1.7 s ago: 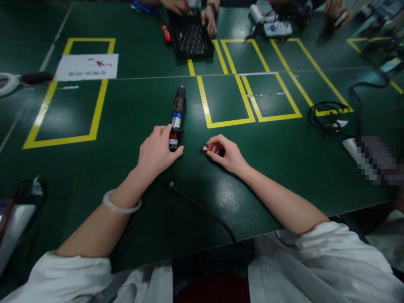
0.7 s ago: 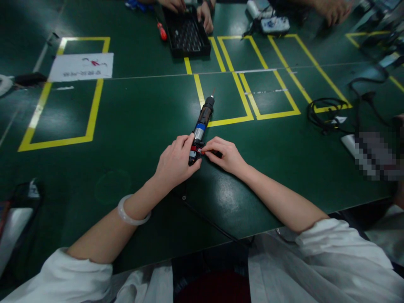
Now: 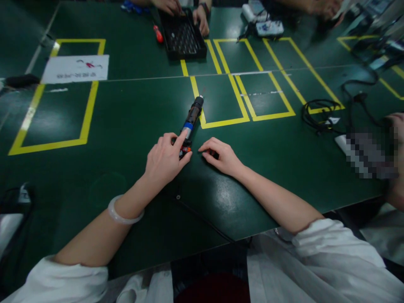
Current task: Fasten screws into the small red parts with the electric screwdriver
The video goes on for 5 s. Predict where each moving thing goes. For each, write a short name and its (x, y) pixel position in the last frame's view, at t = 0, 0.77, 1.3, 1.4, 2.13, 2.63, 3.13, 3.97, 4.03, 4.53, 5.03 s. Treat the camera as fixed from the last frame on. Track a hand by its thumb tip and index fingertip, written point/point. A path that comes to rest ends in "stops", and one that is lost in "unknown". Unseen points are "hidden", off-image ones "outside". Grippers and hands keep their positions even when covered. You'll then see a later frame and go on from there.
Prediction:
black electric screwdriver with blue and silver motor: (188, 129) (133, 122) (64, 114) (47, 112) (47, 112) (47, 112) (47, 112) (47, 112) (47, 112) (47, 112) (60, 112)
small red switch part: (187, 149) (118, 134) (56, 121) (42, 118) (201, 155) (201, 152) stops

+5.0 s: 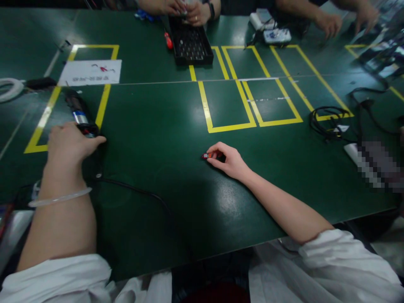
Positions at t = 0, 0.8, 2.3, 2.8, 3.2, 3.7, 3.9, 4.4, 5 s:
black electric screwdriver with blue and silver motor: (80, 115) (197, 131) (204, 135) (151, 116) (86, 115) (78, 115) stops
small red switch part: (206, 156) (207, 154) (201, 156) (146, 136) (85, 135) (79, 134) (112, 138) (194, 149) (205, 159)
left hand: (113, 137)/(88, 127) (196, 159)/(191, 136) (201, 158)/(198, 136) (152, 137)/(142, 120) (96, 132)/(80, 123) (97, 134)/(78, 134) unknown

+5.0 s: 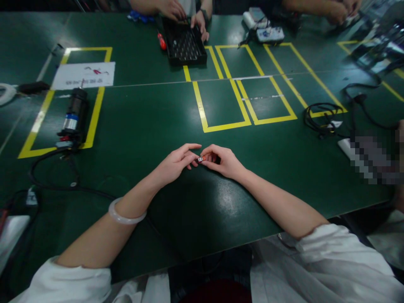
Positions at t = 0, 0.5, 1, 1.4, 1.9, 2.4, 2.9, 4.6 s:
black electric screwdriver with blue and silver motor: (72, 119) (72, 119) (72, 119) (72, 119) (72, 119) (72, 119) (72, 119) (93, 117)
left hand: (198, 155)/(201, 148) (202, 159)/(201, 159) (203, 161)/(200, 157) (202, 162)/(199, 156) (200, 163)/(197, 157) (202, 163)/(199, 157) (202, 161)/(200, 157) (118, 140)/(98, 132)

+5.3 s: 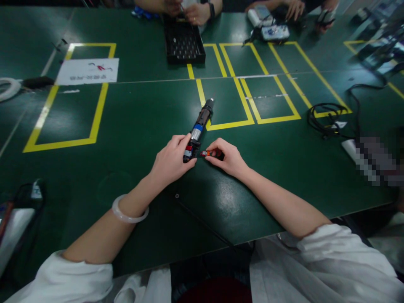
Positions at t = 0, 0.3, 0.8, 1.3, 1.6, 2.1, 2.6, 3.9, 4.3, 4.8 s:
black electric screwdriver with blue and silver motor: (197, 132) (205, 137) (205, 138) (206, 137) (207, 137) (205, 136) (164, 119) (82, 113) (87, 112) (87, 112)
small red switch part: (205, 153) (204, 155) (204, 157) (203, 156) (203, 156) (201, 155) (162, 137) (91, 129) (96, 116) (204, 160)
left hand: (193, 158)/(191, 136) (199, 164)/(200, 141) (199, 163)/(201, 141) (200, 163)/(200, 141) (203, 163)/(201, 141) (203, 159)/(198, 139) (167, 139)/(157, 120) (103, 129)/(90, 126) (111, 120)/(103, 116) (205, 163)/(208, 147)

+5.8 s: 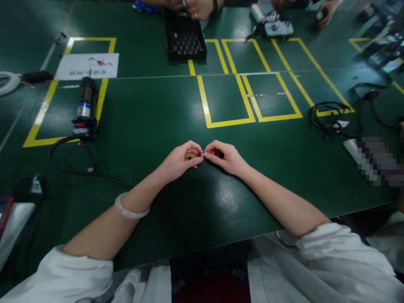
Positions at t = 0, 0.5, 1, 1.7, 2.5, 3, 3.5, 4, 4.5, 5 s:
black electric screwdriver with blue and silver motor: (85, 106) (85, 106) (85, 106) (85, 106) (92, 106) (155, 113) (200, 132) stops
left hand: (206, 160)/(202, 154) (205, 161)/(201, 154) (204, 160)/(200, 153) (137, 125)/(126, 109) (111, 130)/(91, 121) (165, 141)/(156, 122) (196, 161)/(197, 139) (198, 161)/(197, 139) (198, 161)/(198, 139) (203, 155)/(196, 138)

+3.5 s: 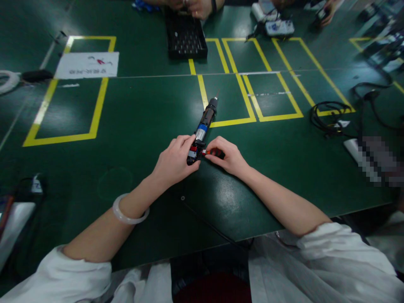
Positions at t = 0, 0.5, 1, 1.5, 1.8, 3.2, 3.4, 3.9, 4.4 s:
black electric screwdriver with blue and silver motor: (201, 131) (203, 132) (204, 132) (204, 132) (195, 128) (77, 105) stops
small red switch part: (205, 151) (203, 153) (203, 153) (203, 152) (193, 148) hidden (162, 122) (205, 157) (207, 154)
left hand: (197, 160)/(197, 138) (198, 161)/(198, 139) (198, 161)/(198, 138) (203, 155)/(197, 138) (193, 151)/(188, 132) unknown

